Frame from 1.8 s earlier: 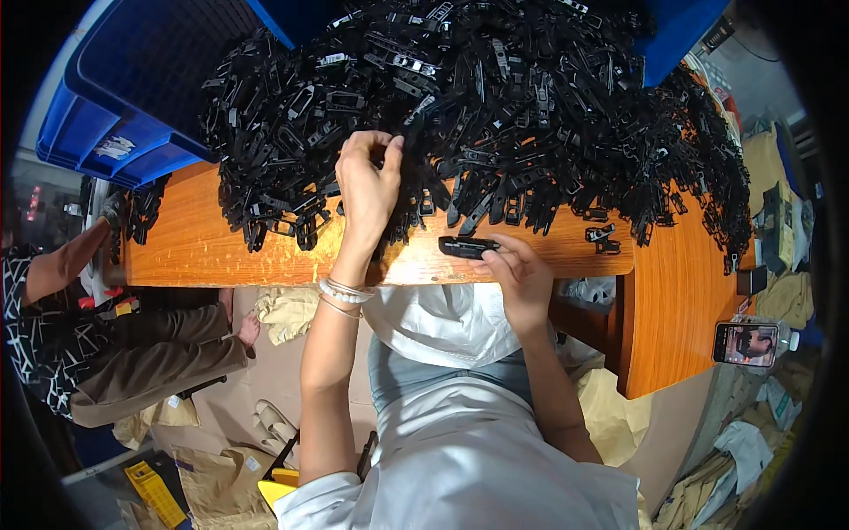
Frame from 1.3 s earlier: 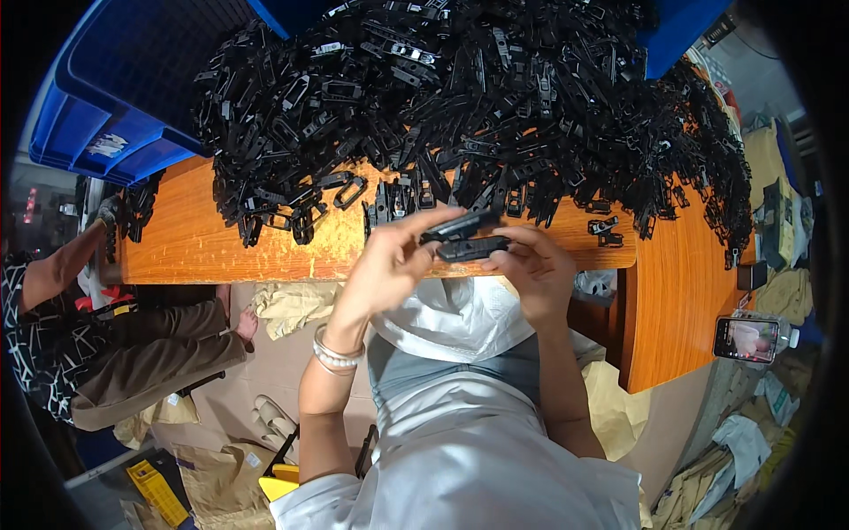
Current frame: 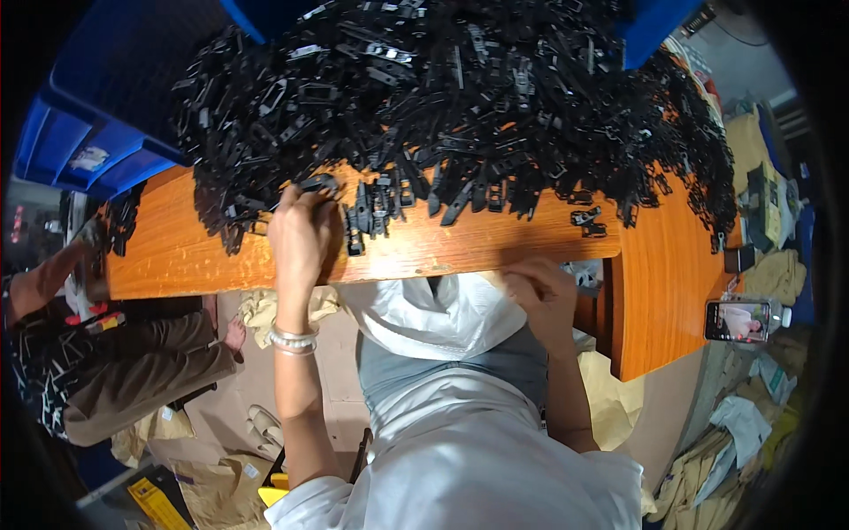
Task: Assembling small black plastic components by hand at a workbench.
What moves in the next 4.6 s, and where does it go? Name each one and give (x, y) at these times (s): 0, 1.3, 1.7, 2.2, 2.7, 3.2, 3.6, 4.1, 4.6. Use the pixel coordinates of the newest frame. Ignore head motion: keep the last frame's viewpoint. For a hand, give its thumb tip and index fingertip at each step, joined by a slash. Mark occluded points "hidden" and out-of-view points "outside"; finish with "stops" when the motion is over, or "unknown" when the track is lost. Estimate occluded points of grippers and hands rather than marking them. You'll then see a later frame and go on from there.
black plastic clip frame: hidden (480, 278) (507, 271) (492, 255) (433, 268) hidden hidden hidden hidden
black plastic clip lever: (353, 232) (353, 232) (351, 229) (348, 226) (418, 257) (421, 262) (462, 243) (496, 247) (483, 253)
left hand: (325, 205)/(320, 198) (479, 296)/(477, 257) (391, 210)/(386, 209) (351, 250)/(342, 253) (390, 252)/(408, 277) (440, 266)/(440, 270) (472, 240)/(469, 247) (462, 72)/(443, 64) (462, 192)/(455, 183)
right hand: (515, 277)/(510, 268) (495, 291)/(493, 276) (517, 287)/(514, 274) (504, 269)/(505, 257) (456, 274)/(461, 266) (452, 278)/(457, 270) (492, 252)/(490, 232) (518, 260)/(512, 247) (505, 262)/(506, 240)

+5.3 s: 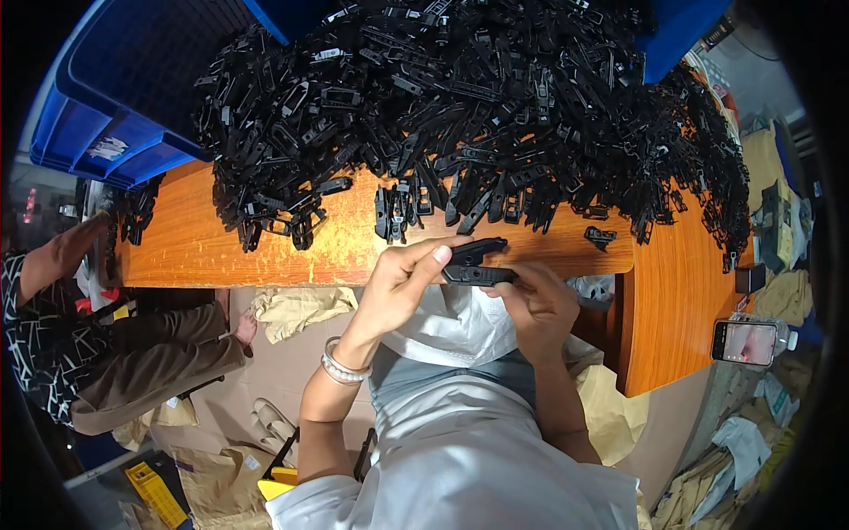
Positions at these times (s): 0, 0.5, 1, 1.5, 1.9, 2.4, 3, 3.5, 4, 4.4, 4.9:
black plastic clip lever: (478, 276) (465, 286) (453, 297) hidden hidden hidden hidden hidden hidden hidden hidden
black plastic clip lever: (475, 248) (460, 271) (448, 289) hidden hidden hidden hidden hidden hidden hidden hidden
black plastic clip frame: hidden hidden hidden (377, 208) (421, 218) (485, 249) (516, 267) (532, 270) (491, 267) (472, 268) hidden
small black plastic insert: (600, 236) (600, 236) (600, 236) (600, 236) (596, 237) (592, 228) (530, 268) hidden hidden hidden hidden
black plastic clip lever: (381, 212) (381, 212) (381, 212) (381, 212) (381, 212) (381, 212) (381, 212) (381, 212) (403, 240) (456, 252) (459, 269)
left hand: (448, 252)/(460, 240) (461, 303)/(461, 267) (420, 261)/(423, 256) (390, 197)/(379, 200) (439, 233)/(422, 196) (484, 265)/(489, 235) (507, 286)/(511, 250) (441, 249)/(447, 241) (395, 243)/(393, 234) (428, 243)/(443, 265) (480, 279)/(479, 276)
right hand: (502, 288)/(505, 265) (494, 294)/(487, 258) (482, 297)/(474, 274) (574, 265)/(574, 257) (614, 236)/(616, 224) (607, 234)/(609, 221) (550, 268)/(551, 256) (541, 282)/(543, 270) (509, 279)/(509, 265) (494, 277)/(497, 267) (490, 278)/(494, 264)

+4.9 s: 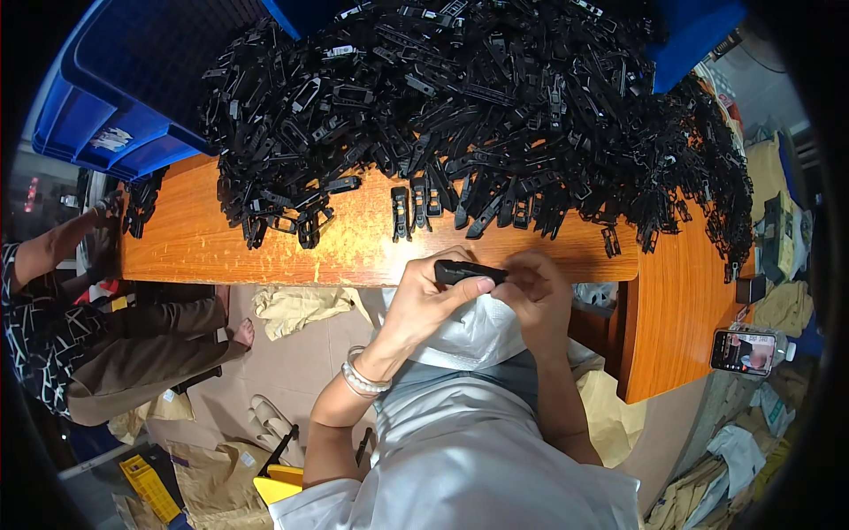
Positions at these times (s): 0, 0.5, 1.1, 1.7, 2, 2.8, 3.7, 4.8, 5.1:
black plastic clip lever: (470, 273) (511, 253) (509, 250) (491, 272) (472, 288) hidden hidden hidden hidden
black plastic clip lever: hidden hidden (506, 223) (492, 261) (469, 277) hidden hidden hidden hidden
black plastic clip frame: hidden hidden hidden hidden hidden (459, 255) (481, 301) (510, 250) (507, 253)
small black plastic insert: (610, 241) (610, 241) (610, 241) (610, 241) (610, 241) (554, 255) (493, 290) hidden hidden
left hand: (487, 282)/(486, 280) (481, 113)/(489, 98) (493, 224)/(495, 208) (483, 289)/(490, 249) (447, 279)/(450, 256) (461, 271)/(463, 236) (465, 290)/(492, 279) (469, 229)/(467, 233) (464, 224)/(464, 265)
right hand: (496, 282)/(500, 268) (536, 264)/(529, 250) (529, 262)/(533, 241) (523, 275)/(518, 247) (501, 286)/(492, 262) (564, 272)/(566, 264) (512, 304)/(498, 301) (530, 261)/(531, 249) (526, 258)/(527, 252)

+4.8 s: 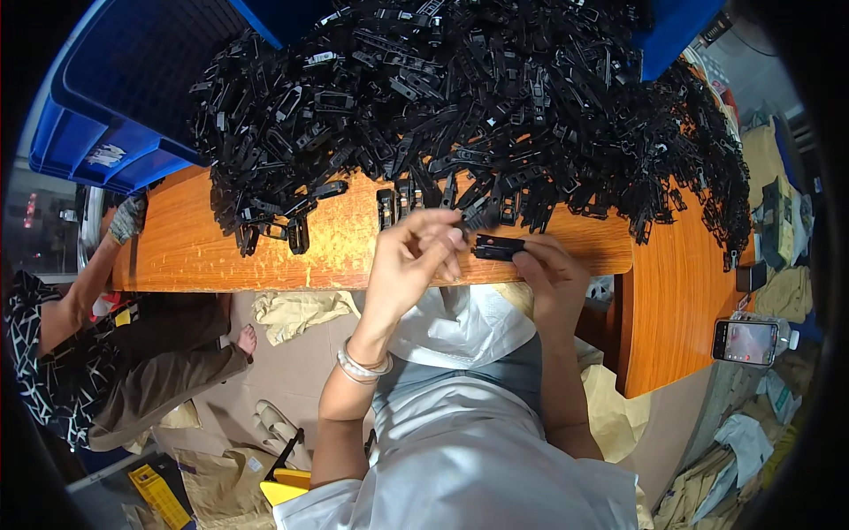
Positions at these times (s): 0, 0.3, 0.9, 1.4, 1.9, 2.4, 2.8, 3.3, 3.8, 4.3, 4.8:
black plastic clip lever: (459, 232) (471, 239) (478, 248) (508, 247) (495, 253) (488, 255) (472, 268) (459, 299) hidden hidden hidden
black plastic clip lever: hidden hidden hidden hidden (450, 90) (489, 235) (472, 248) (453, 292) hidden hidden hidden
black plastic clip frame: (329, 189) (329, 189) (329, 189) (329, 189) (329, 189) (329, 189) (329, 189) (329, 189) (336, 202) (415, 238) (497, 276)
small black plastic insert: hidden hidden hidden hidden hidden hidden hidden hidden hidden (586, 225) (510, 271)
left hand: (455, 228)/(454, 232) (450, 223)/(453, 264) (492, 257)/(492, 257) (459, 96)/(456, 90) (451, 100)/(434, 94) (431, 267)/(481, 215) (470, 280)/(469, 237) (412, 247)/(411, 222) (336, 205)/(325, 200) (419, 244)/(416, 244) (492, 292)/(488, 259)
right hand: (519, 257)/(520, 245) (515, 255)/(516, 249) (506, 259)/(508, 245) (534, 252)/(527, 241) (518, 258)/(515, 247) (512, 262)/(515, 238) (500, 266)/(497, 234) (485, 289)/(476, 275) (567, 230)/(565, 225) (593, 226)/(602, 213) (528, 282)/(534, 262)

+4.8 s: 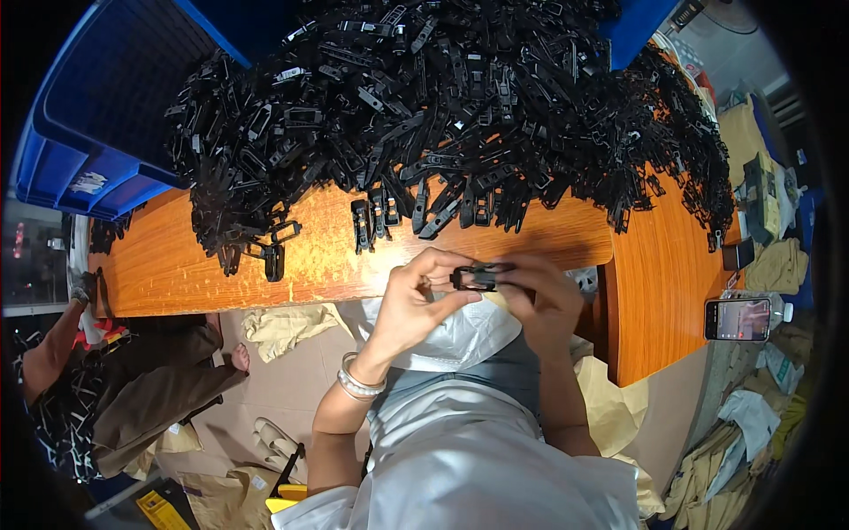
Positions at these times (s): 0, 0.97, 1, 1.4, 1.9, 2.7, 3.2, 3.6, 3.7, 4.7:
black plastic clip frame: (475, 278) (484, 245) (483, 245) (461, 261) hidden hidden hidden hidden hidden hidden
black plastic clip lever: (439, 219) (435, 227) (434, 227) (457, 251) (462, 258) (477, 239) (472, 241) (457, 257) (457, 263) (426, 315)
black plastic clip lever: hidden hidden hidden hidden hidden hidden (408, 153) (445, 236) (451, 244) (422, 306)
left hand: (472, 294)/(465, 262) (433, 241)/(418, 239) (434, 241)/(419, 239) (438, 249)/(444, 268) (470, 249)/(464, 262) (468, 126)/(458, 116) (418, 156)/(409, 143) (417, 263)/(435, 227) (413, 273)/(442, 234) (371, 284)/(369, 273)
right hand: (507, 282)/(511, 261) (500, 262)/(497, 249) (498, 263)/(495, 249) (481, 266)/(483, 256) (487, 266)/(484, 252) (497, 249)/(494, 237) (495, 248)/(493, 236) (484, 259)/(479, 240) (482, 262)/(479, 241) (455, 303)/(447, 286)

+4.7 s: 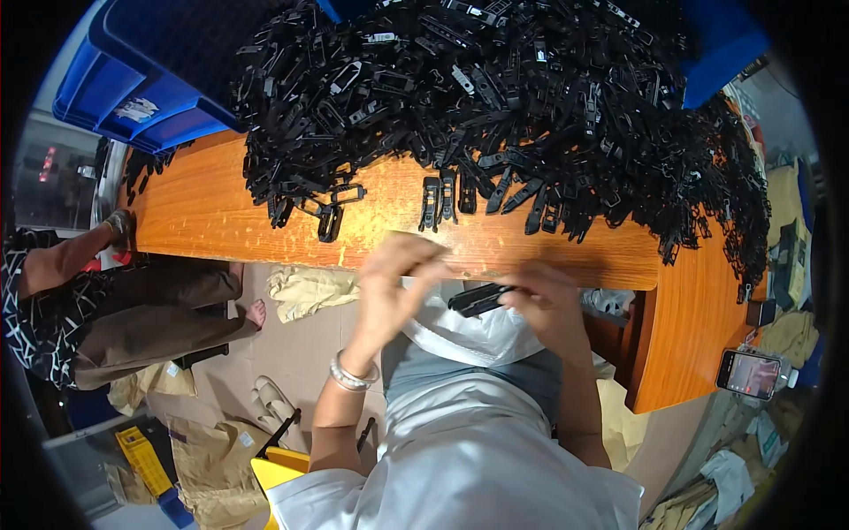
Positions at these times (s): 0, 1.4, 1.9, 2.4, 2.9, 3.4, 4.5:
black plastic clip frame: (329, 224) (416, 232) (504, 249) (539, 264) (592, 250) (559, 249) hidden
small black plastic insert: hidden (616, 235) (622, 229) (545, 272) hidden hidden hidden
left hand: (431, 263)/(431, 251) (431, 220)/(420, 217) (500, 266)/(497, 229) (527, 280)/(534, 243) (518, 176)/(519, 172) (522, 248)/(527, 236) (551, 146)/(549, 139)
right hand: (509, 298)/(505, 279) (626, 246)/(630, 232) (625, 244)/(629, 241) (541, 288)/(546, 269) (595, 270)/(597, 262) (580, 252)/(570, 250) (567, 263)/(563, 250)

